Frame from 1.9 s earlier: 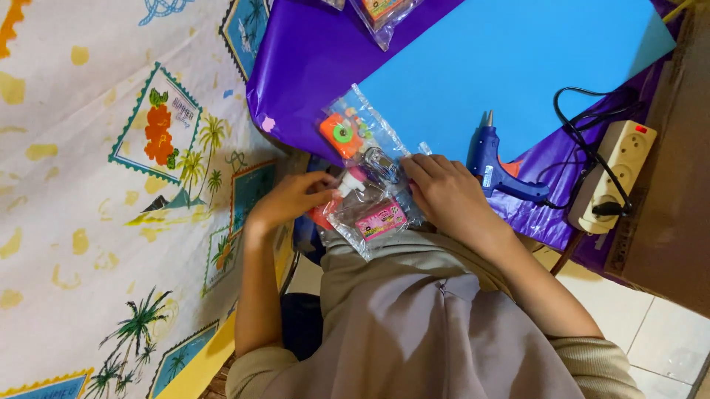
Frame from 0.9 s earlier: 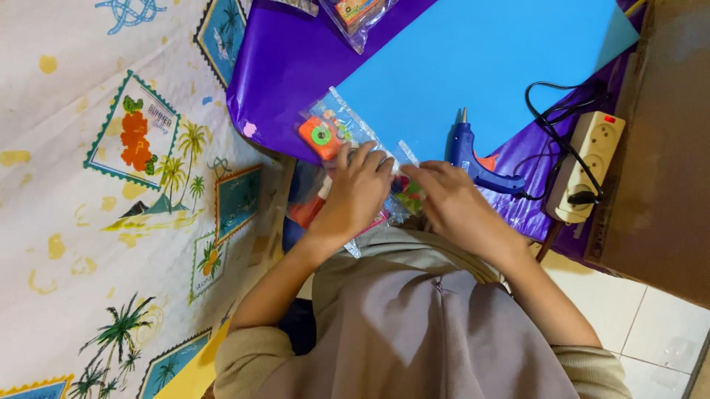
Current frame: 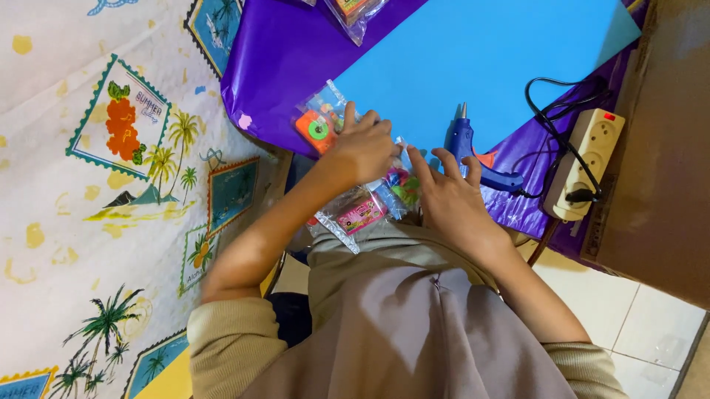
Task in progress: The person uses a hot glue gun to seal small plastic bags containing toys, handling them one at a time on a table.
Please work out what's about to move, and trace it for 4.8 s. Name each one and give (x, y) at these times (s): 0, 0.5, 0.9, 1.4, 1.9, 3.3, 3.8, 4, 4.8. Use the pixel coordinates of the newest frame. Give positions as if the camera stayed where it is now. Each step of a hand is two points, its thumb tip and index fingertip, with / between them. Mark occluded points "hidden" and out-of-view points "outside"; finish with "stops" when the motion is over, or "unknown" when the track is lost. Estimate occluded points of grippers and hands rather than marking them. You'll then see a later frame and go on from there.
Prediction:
clear bag with pink card toy: (357, 215) (357, 215) (357, 215) (357, 215) (357, 215) (382, 215) (409, 201) (396, 210) (362, 216)
left hand: (391, 158)/(392, 157) (402, 171)/(401, 170) (393, 147)/(397, 145) (397, 156)/(402, 146) (387, 129)/(387, 125) (346, 228)/(340, 212) (365, 209)/(386, 190) (356, 195)/(375, 175) (421, 172)/(413, 151)
right hand: (435, 193)/(413, 150) (446, 208)/(427, 168) (459, 208)/(436, 174) (449, 190)/(430, 176) (455, 191)/(445, 190) (427, 191)/(433, 184) (440, 185)/(435, 179) (433, 193)/(431, 182) (494, 193)/(496, 180)

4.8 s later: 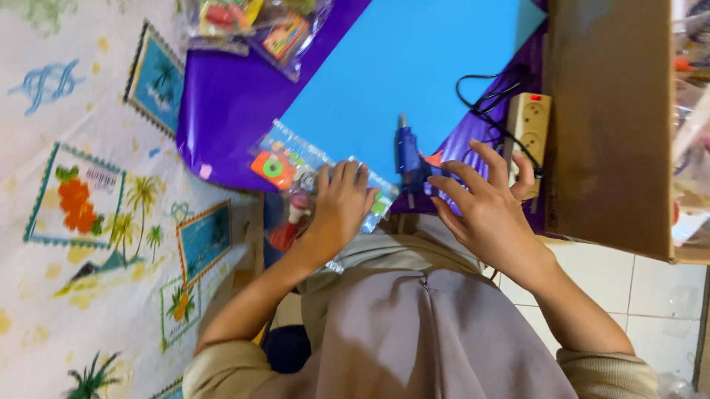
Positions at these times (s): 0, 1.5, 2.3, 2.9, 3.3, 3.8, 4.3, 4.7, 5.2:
blue hot glue gun: (409, 161) (409, 161) (409, 161) (409, 161) (409, 161) (409, 161) (397, 177) (381, 150) (373, 150)
clear bag with yellow, green and red striped toy: hidden (694, 28) (672, 32) (686, 84) (557, 145) (289, 156) (258, 192) (259, 204) (263, 203)
left hand: (377, 188)/(365, 170) (643, 182)/(680, 145) (592, 192)/(671, 155) (658, 76)/(630, 22) (547, 117)/(553, 96) (249, 141)/(250, 128) (231, 179)/(231, 165) (227, 186)/(228, 177) (236, 185)/(237, 176)
right hand: (437, 195)/(436, 183) (670, 161)/(686, 155) (701, 42)/(697, 45) outside/(702, 78) (628, 148)/(618, 134) (448, 193)/(431, 155) (402, 185)/(405, 169) (380, 163)/(381, 151) (374, 161)/(378, 150)

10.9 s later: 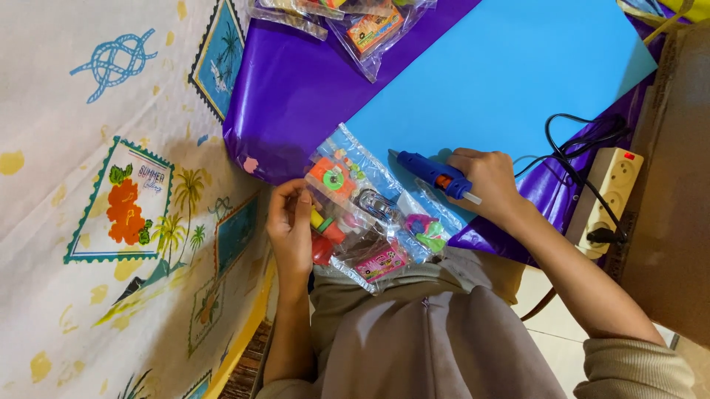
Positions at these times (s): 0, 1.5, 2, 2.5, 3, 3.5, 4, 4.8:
blue hot glue gun: (435, 175) (440, 179) (442, 177) (422, 151) (470, 163) (466, 169) (438, 165) (430, 167)
clear bag with yellow, green and red striped toy: (328, 222) (330, 222) (328, 220) (326, 226) (331, 225) (404, 201) (403, 194) (404, 192)
left hand: (303, 195)/(306, 186) (305, 195)/(307, 186) (300, 194)/(303, 184) (297, 199)/(300, 189) (305, 201)/(305, 186) (398, 175)/(400, 162) (398, 163)/(393, 152) (395, 164)/(390, 154)
right hand: (455, 183)/(454, 179) (463, 188)/(460, 185) (460, 193)/(464, 185) (449, 171)/(458, 162) (464, 191)/(471, 174) (430, 201)/(443, 187) (427, 187)/(439, 182) (420, 186)/(434, 183)

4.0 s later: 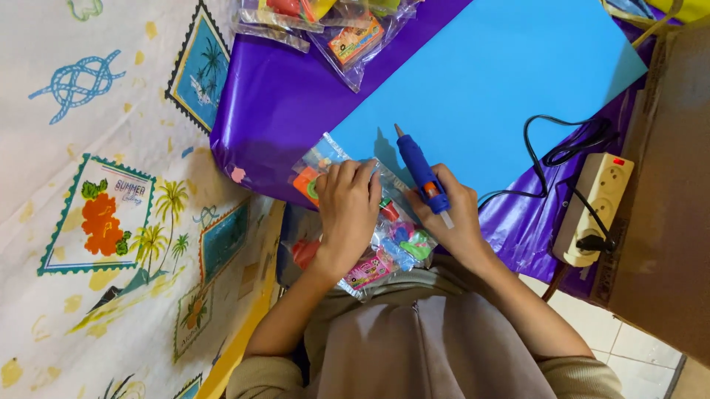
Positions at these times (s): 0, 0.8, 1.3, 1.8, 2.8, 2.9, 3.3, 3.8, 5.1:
blue hot glue gun: (422, 173) (413, 175) (414, 170) (430, 176) (426, 174) (426, 174) (436, 155) (434, 154) (430, 196)
clear bag with yellow, green and red striped toy: (386, 203) (387, 201) (390, 202) (394, 204) (400, 201) (401, 200) (397, 196) (395, 194) (377, 174)
left hand: (379, 171)/(375, 161) (378, 173)/(373, 162) (377, 184)/(375, 165) (382, 182)/(376, 169) (401, 192)/(385, 176) (403, 195)/(385, 177) (413, 199)/(384, 178) (399, 198)/(384, 182) (392, 177)/(375, 176)
right hand: (411, 195)/(422, 190) (404, 194)/(417, 191) (405, 191)/(418, 187) (416, 201)/(431, 192) (416, 199)/(429, 190) (416, 200)/(430, 190) (415, 192)/(421, 177) (415, 183)/(420, 173) (420, 208)/(437, 213)

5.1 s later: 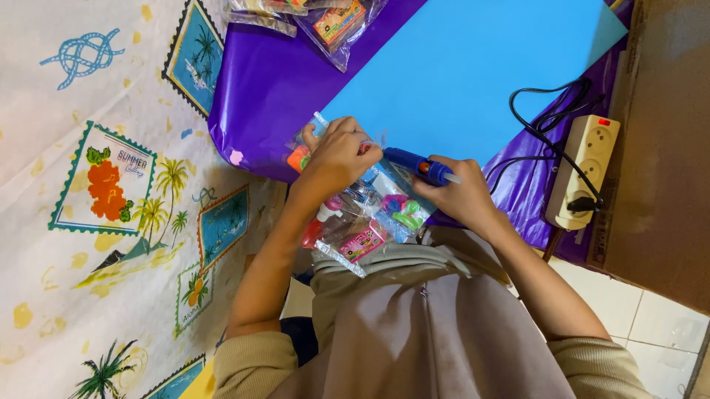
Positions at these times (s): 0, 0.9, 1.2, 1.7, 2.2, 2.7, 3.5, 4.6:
blue hot glue gun: (419, 166) (418, 167) (419, 167) (422, 169) (424, 171) (421, 163) (429, 149) (474, 164)
clear bag with yellow, green and red striped toy: (367, 147) (367, 147) (367, 145) (367, 146) (367, 148) (367, 149) (370, 154) (390, 172)
left hand: (381, 148)/(367, 151) (377, 147)/(362, 159) (375, 147)/(363, 157) (376, 149)/(365, 154) (376, 150)/(366, 153) (377, 150)/(368, 149) (378, 156)/(370, 149) (407, 183)/(375, 158)
right hand: (411, 178)/(428, 182) (411, 179)/(430, 184) (414, 178)/(432, 187) (417, 180)/(438, 190) (417, 184)/(435, 185) (416, 189)/(441, 179) (430, 176)/(455, 172) (455, 177)/(461, 196)

